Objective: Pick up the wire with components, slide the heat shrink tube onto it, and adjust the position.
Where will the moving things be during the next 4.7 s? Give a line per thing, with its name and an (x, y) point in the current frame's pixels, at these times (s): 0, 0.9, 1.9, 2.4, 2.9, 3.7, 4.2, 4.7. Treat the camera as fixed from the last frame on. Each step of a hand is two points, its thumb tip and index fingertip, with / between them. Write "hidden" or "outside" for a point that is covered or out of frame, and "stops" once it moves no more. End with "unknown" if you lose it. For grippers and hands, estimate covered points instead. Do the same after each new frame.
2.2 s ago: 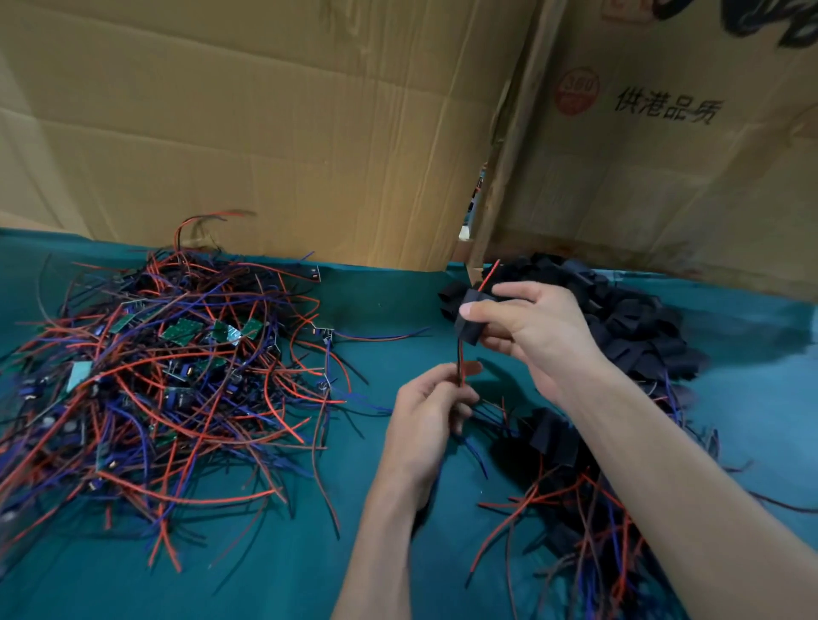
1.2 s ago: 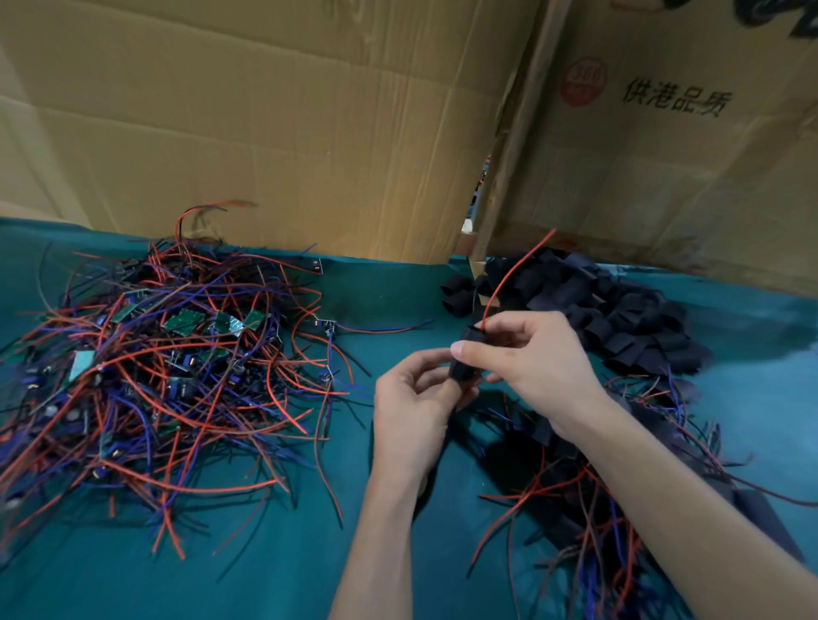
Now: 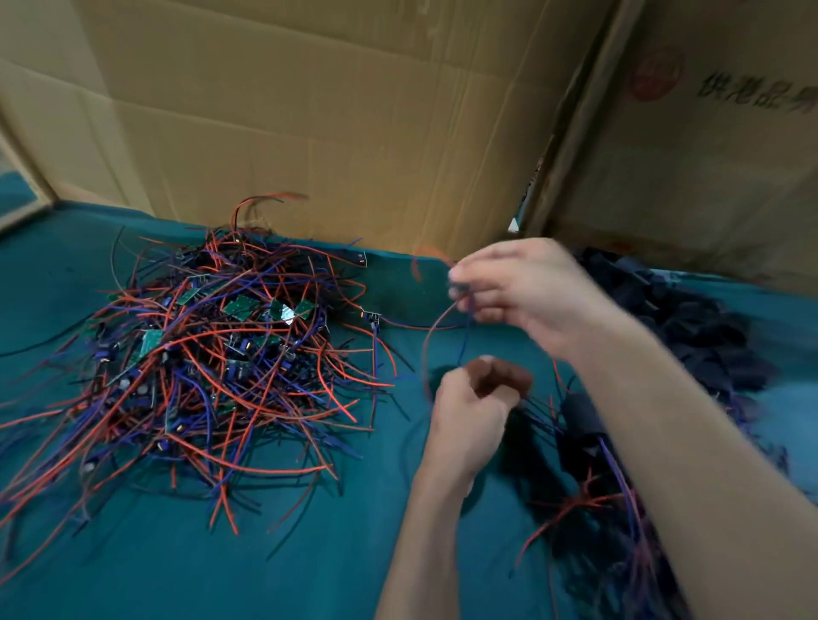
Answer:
small circuit board with red and blue wires: (460, 293) (503, 389) (501, 393) (504, 395) (510, 395) (496, 378) (513, 376) (516, 374)
black heat shrink tube: hidden hidden hidden (534, 315) (544, 275) (502, 348) (526, 356) (529, 358)
left hand: (505, 403)/(527, 385) (500, 366)/(514, 366) (496, 369)/(512, 371) (502, 371)/(519, 370) (510, 377)/(527, 375) (509, 384)/(493, 345) (505, 389)/(501, 350) (505, 387)/(499, 356)
right hand: (448, 279)/(452, 276) (521, 329)/(528, 306) (507, 331)/(521, 319) (520, 326)/(522, 312) (540, 266)/(554, 269) (492, 350)/(523, 301) (522, 339)/(528, 335) (522, 343)/(528, 335)

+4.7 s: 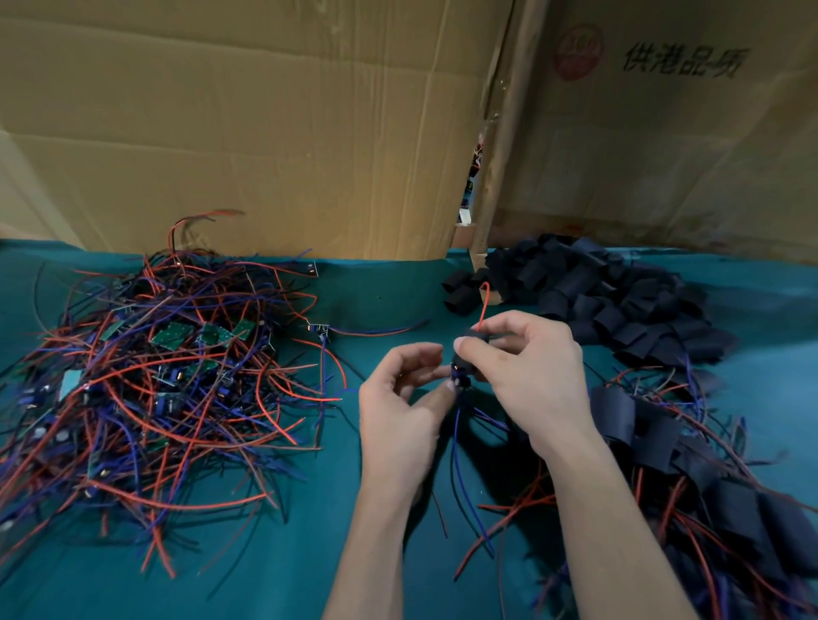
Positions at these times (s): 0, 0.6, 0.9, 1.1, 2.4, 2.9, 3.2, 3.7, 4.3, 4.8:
bunch of black-sleeved wired boards: (645, 473) (645, 473) (645, 473) (645, 473) (650, 507) (674, 475) stops
small circuit board with red and blue wires: (318, 330) (318, 330) (318, 330) (318, 330) (318, 330) (318, 330) (318, 330) (318, 330) (327, 332) (379, 298)
black heat shrink tube: hidden hidden hidden hidden hidden hidden hidden (442, 361) (453, 348) (422, 364)
left hand: (454, 389)/(442, 357) (462, 397)/(447, 370) (458, 403)/(452, 375) (453, 388)/(445, 369) (601, 475)/(570, 453) (552, 474)/(515, 442) (442, 437)/(426, 415) (430, 442)/(432, 418) (316, 332)/(330, 316) (379, 308)/(387, 288)
right hand: (461, 342)/(468, 334) (455, 354)/(455, 328) (458, 355)/(454, 352) (454, 357)/(450, 355) (682, 539)/(661, 434) (767, 443)/(736, 381) (512, 343)/(514, 316) (436, 364)/(438, 346) (447, 349)/(452, 330) (423, 357)/(416, 351)

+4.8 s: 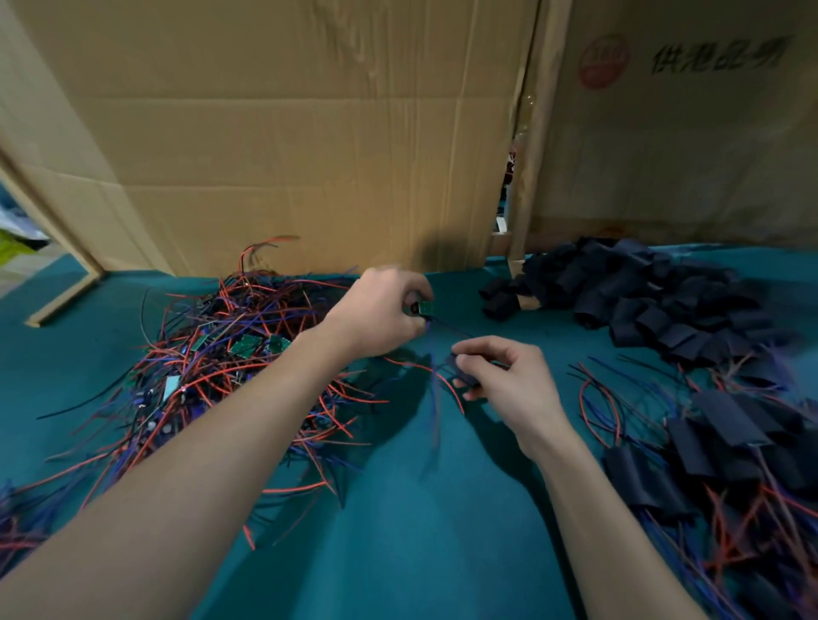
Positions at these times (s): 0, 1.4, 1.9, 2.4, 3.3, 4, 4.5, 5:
small circuit board with red and blue wires: (419, 308) (339, 268) (467, 390) (459, 386) (468, 401) (453, 397) (452, 397) (485, 374)
black heat shrink tube: (461, 368) (467, 372) (483, 350) (476, 365) (559, 314) (529, 328) (482, 365) (534, 331)
left hand: (419, 318)/(427, 299) (355, 258)/(356, 266) (467, 374)/(482, 380) (454, 370)/(468, 364) (484, 388)/(501, 386) (468, 378)/(484, 372) (466, 389)/(459, 363) (485, 391)/(487, 375)
right hand: (462, 362)/(455, 356) (465, 359)/(454, 354) (486, 356)/(486, 329) (469, 360)/(493, 357) (562, 310)/(579, 311) (525, 324)/(541, 315) (476, 364)/(481, 349) (529, 326)/(543, 318)

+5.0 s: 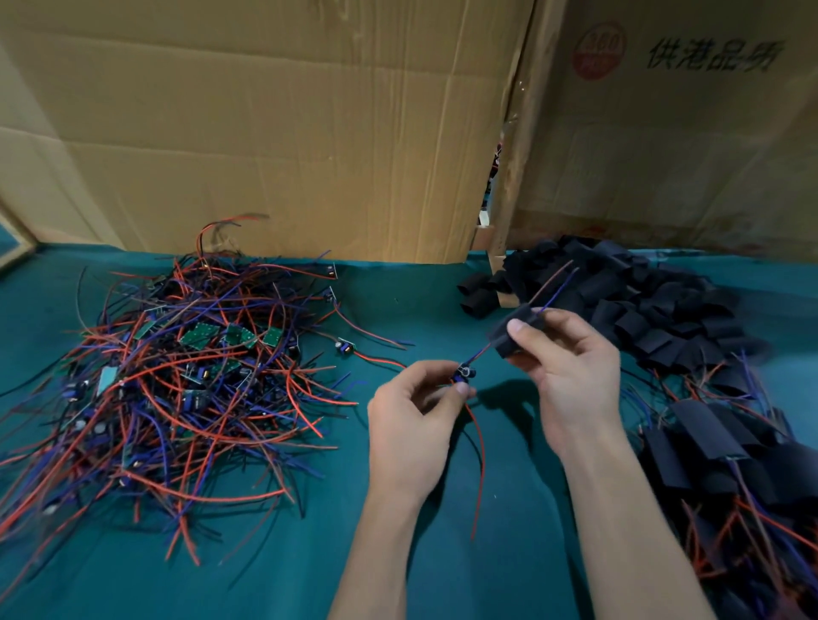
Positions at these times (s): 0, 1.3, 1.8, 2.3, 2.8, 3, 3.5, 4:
small circuit board with red and blue wires: (463, 375) (702, 442) hidden hidden hidden hidden hidden hidden
black heat shrink tube: (516, 331) (700, 435) hidden hidden hidden hidden hidden hidden
small circuit board with red and dark wires: (343, 346) (343, 346) (342, 344) (429, 347) (418, 386) stops
black heat shrink tube: hidden hidden hidden hidden hidden hidden (444, 357) (439, 373)
left hand: (461, 392)/(465, 375) (463, 376)/(467, 387) (403, 366)/(382, 366) (392, 344)/(422, 356) (427, 367)/(442, 359) (424, 367)/(439, 360) (420, 362)/(428, 350) (425, 366)/(433, 347)
right hand: (511, 325)/(526, 318) (709, 405)/(725, 425) (336, 361)/(337, 332) (424, 336)/(427, 341) (547, 323)/(553, 301) (568, 324)/(558, 317) (433, 357)/(447, 358) (419, 389)/(455, 371)

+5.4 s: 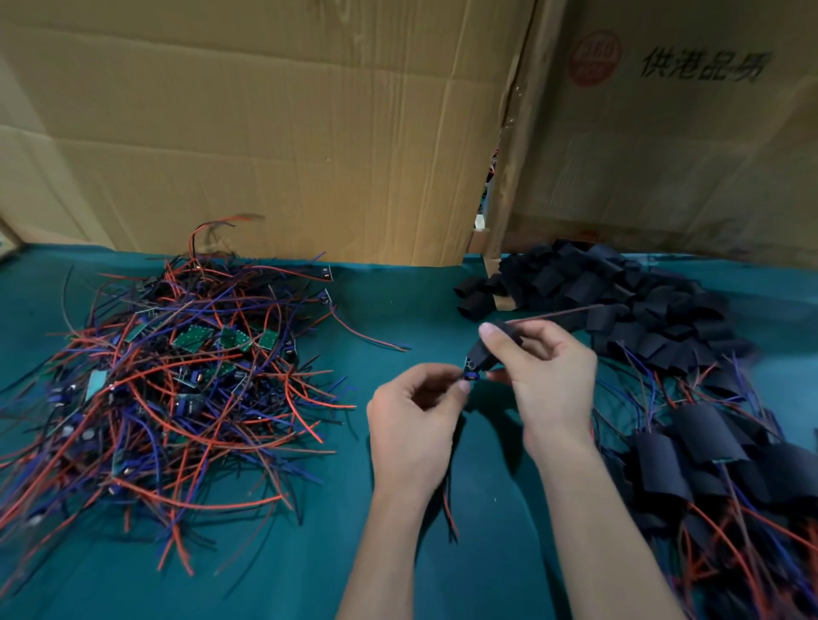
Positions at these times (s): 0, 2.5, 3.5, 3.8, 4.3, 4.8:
small circuit board with red and blue wires: hidden (351, 302) (418, 380) (414, 381) (426, 384) (424, 384)
black heat shrink tube: hidden hidden hidden (492, 333) (458, 401) (482, 376)
left hand: (465, 385)/(466, 378) (432, 372)/(438, 365) (426, 362)/(441, 360) (420, 362)/(438, 364) (434, 371)/(449, 369) (435, 369)/(459, 361)
right hand: (487, 328)/(500, 332) (361, 293)/(359, 295) (541, 325)/(569, 318) (500, 319)/(487, 322) (441, 387)/(454, 394) (477, 370)/(493, 349)

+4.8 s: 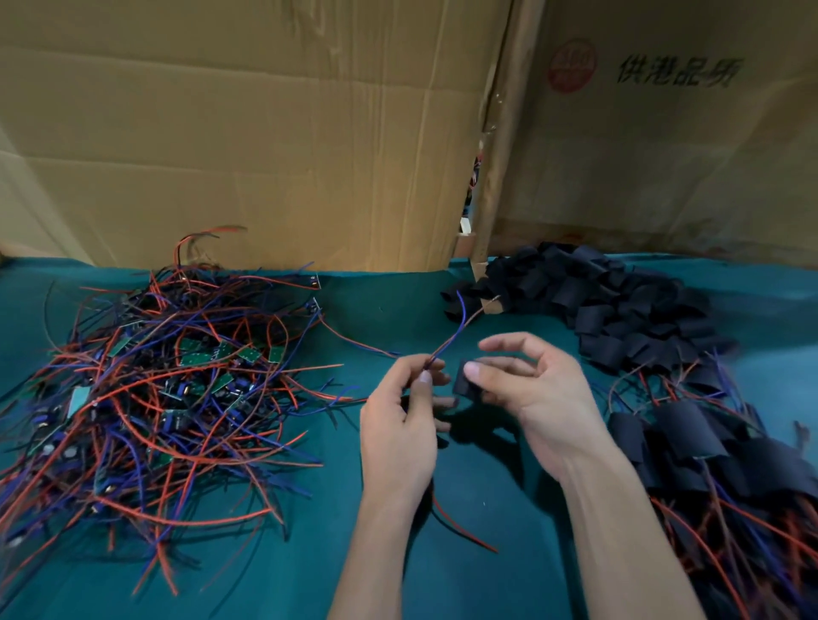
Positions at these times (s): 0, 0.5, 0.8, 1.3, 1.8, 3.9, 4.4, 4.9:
small circuit board with red and blue wires: (412, 390) (427, 400) (431, 402) (420, 401) (427, 408) hidden hidden hidden
black heat shrink tube: (469, 381) (547, 323) (539, 327) (511, 345) (453, 373) hidden hidden hidden
left hand: (422, 375)/(446, 366) (435, 387)/(464, 380) (441, 396)/(469, 383) (432, 384)/(456, 383) (441, 398)/(451, 362) (442, 388)/(446, 388) unknown
right hand: (464, 374)/(479, 353) (552, 322)/(563, 323) (542, 321)/(555, 325) (524, 336)/(532, 312) (447, 359)/(490, 312) unknown

